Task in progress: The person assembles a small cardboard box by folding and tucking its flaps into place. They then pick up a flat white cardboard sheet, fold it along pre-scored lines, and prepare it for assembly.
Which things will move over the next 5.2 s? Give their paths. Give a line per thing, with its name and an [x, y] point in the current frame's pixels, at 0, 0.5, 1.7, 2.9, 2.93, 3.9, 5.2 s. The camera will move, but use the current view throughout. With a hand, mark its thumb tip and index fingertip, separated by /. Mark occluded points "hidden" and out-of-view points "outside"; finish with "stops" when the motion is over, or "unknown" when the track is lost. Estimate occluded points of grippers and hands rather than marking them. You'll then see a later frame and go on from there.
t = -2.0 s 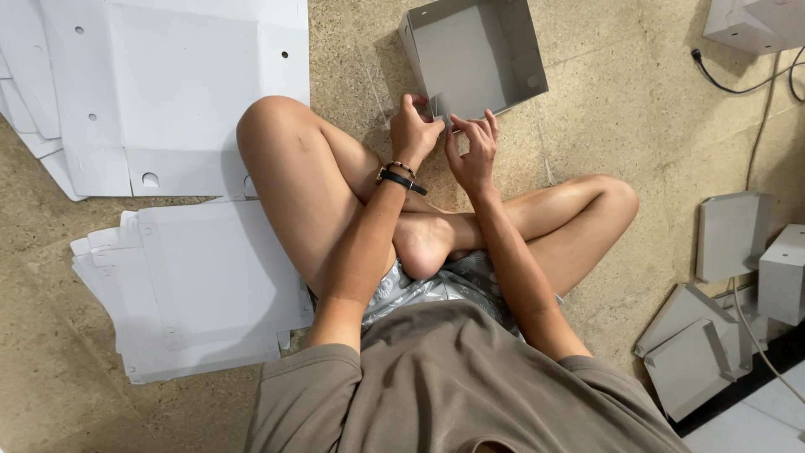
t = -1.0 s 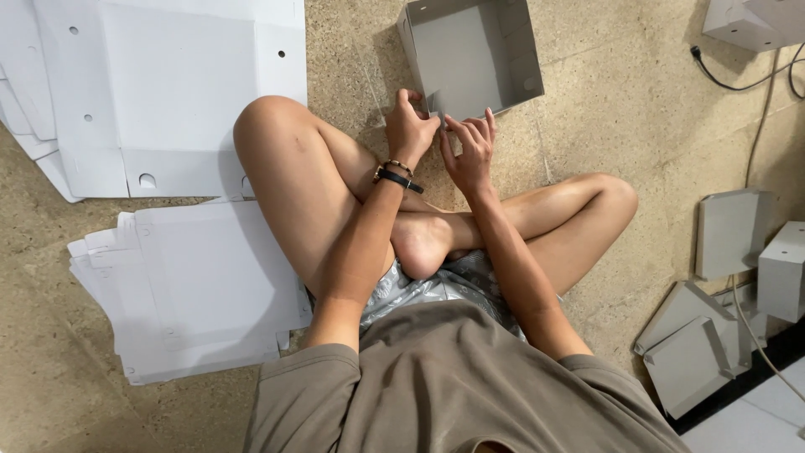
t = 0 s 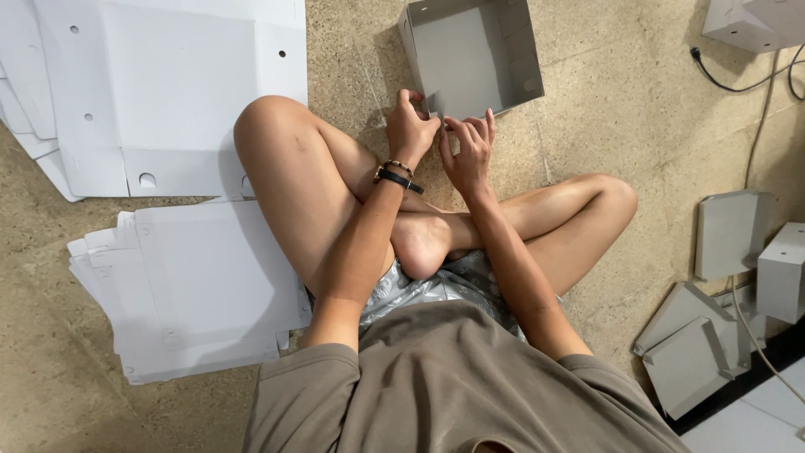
open gray cardboard box: [472, 60] [472, 60] [481, 65] [495, 75] [497, 75] [492, 121] [497, 140]
left hand: [431, 121]/[420, 101] [431, 121]/[419, 100] [434, 120]/[420, 96] [435, 131]/[420, 93] [435, 130]/[421, 93] [442, 83]/[419, 52] [414, 155]/[420, 110]
right hand: [441, 130]/[445, 119] [443, 131]/[444, 121] [441, 137]/[441, 123] [439, 149]/[437, 126] [443, 146]/[442, 123] [521, 114]/[537, 105] [526, 143]/[539, 120]

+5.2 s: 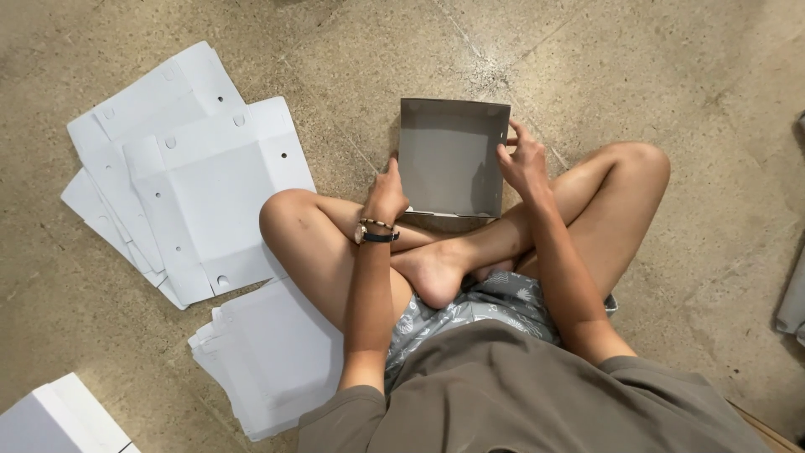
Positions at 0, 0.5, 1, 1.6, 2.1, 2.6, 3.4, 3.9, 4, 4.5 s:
open gray cardboard box: [452, 161] [442, 169] [445, 165] [568, 64] [593, 43] stops
flat white square cardboard sheet: [292, 350] [292, 350] [292, 350] [292, 350] [292, 350] [283, 346] [276, 362] [224, 392] [204, 404] [372, 125]
left hand: [397, 196]/[392, 156] [397, 133]/[388, 99] [402, 116]/[406, 119] [352, 238]/[333, 219] [270, 391]/[237, 416] [300, 385]/[242, 409] [233, 421]/[219, 430] outside outside [282, 138]/[224, 126]
right hand: [504, 145]/[510, 119] [487, 117]/[482, 116] [490, 108]/[491, 110] [636, 93]/[646, 81] [461, 147]/[487, 106] [281, 323]/[255, 284] [276, 330]/[258, 299] [246, 344]/[227, 302] [240, 332]/[224, 301] [452, 137]/[456, 125]

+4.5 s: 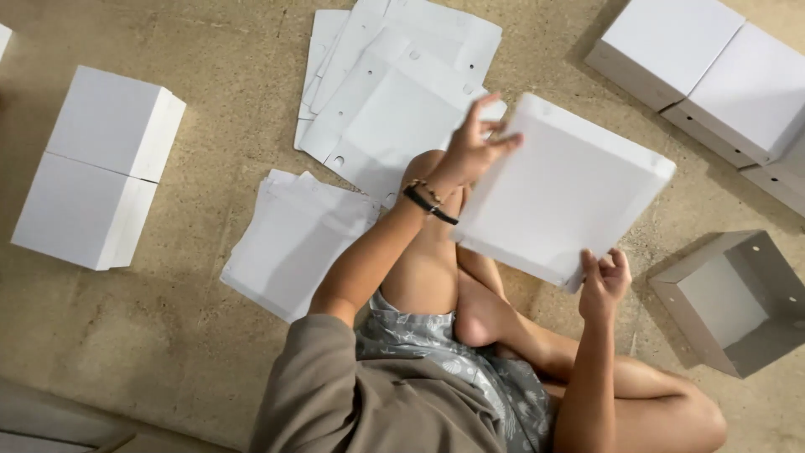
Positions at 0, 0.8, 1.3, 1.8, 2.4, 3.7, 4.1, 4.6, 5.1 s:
flat white square cardboard sheet: [562, 191] [600, 202] stops
left hand: [522, 138]/[493, 93] [579, 221]/[582, 188] [582, 226]/[584, 193] stops
right hand: [592, 255]/[601, 251] [610, 251]/[637, 258] [616, 206]/[645, 206] [616, 206]/[650, 204] [644, 185]/[679, 184] [631, 183]/[665, 183] [580, 231]/[610, 229] [636, 181]/[670, 179] [583, 230]/[616, 227]

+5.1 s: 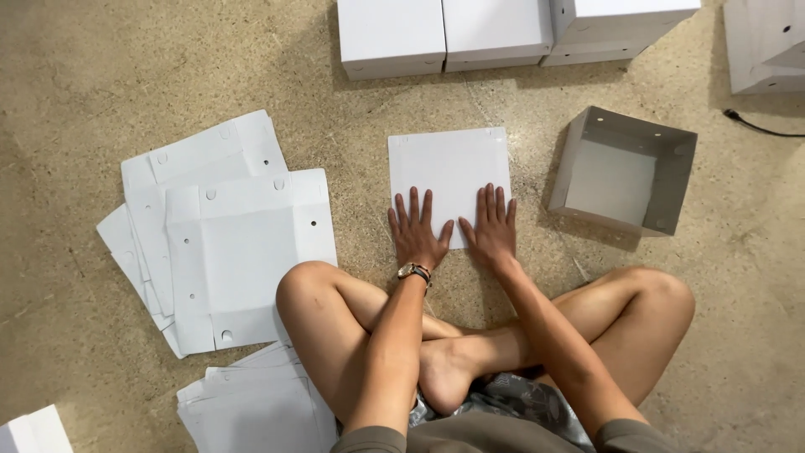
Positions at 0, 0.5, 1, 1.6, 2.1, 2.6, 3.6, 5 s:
left hand: [452, 221]/[429, 192] [456, 219]/[433, 190] [453, 221]/[430, 191] [456, 217]/[432, 189] [455, 223]/[430, 192] [428, 149]/[404, 128] [432, 158]/[409, 137] [453, 199]/[424, 178]
right hand: [455, 220]/[479, 192] [456, 146]/[478, 120] [452, 213]/[470, 185] [452, 144]/[473, 118] [462, 222]/[481, 196] [459, 215]/[476, 189] stops

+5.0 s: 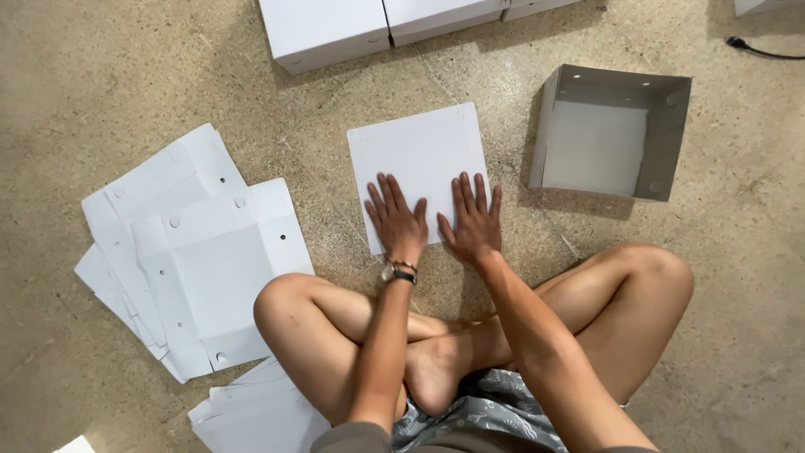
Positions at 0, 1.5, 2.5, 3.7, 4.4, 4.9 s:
left hand: [423, 196]/[391, 176] [417, 227]/[387, 202] [416, 226]/[387, 202] [415, 230]/[386, 206] [412, 234]/[383, 209] [400, 192]/[379, 168]
right hand: [435, 216]/[453, 180] [439, 212]/[463, 180] [402, 179]/[402, 143] [460, 174]/[481, 143] [442, 225]/[450, 192] [445, 224]/[451, 190]

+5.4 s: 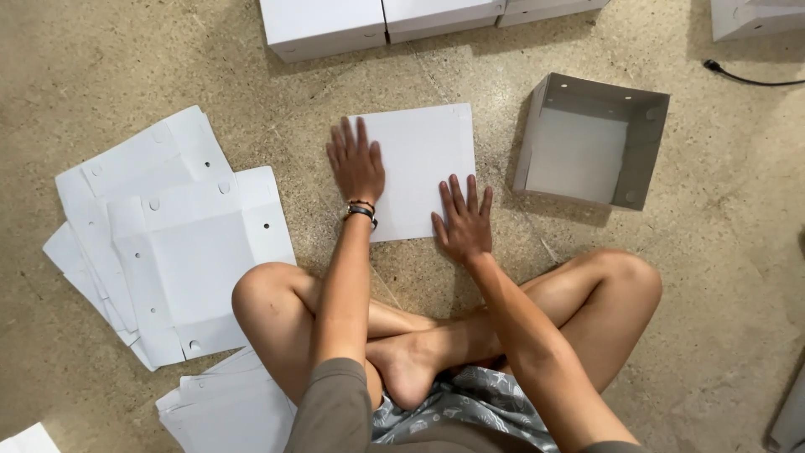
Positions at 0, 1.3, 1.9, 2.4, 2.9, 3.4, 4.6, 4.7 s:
left hand: [376, 143]/[361, 118] [424, 226]/[409, 195] [396, 209]/[373, 184] stops
right hand: [431, 214]/[439, 182] [434, 214]/[441, 182] [404, 239]/[396, 208] [427, 131]/[445, 102] [389, 174]/[382, 142] [424, 162]/[429, 131] [444, 215]/[463, 187] [453, 216]/[475, 187]

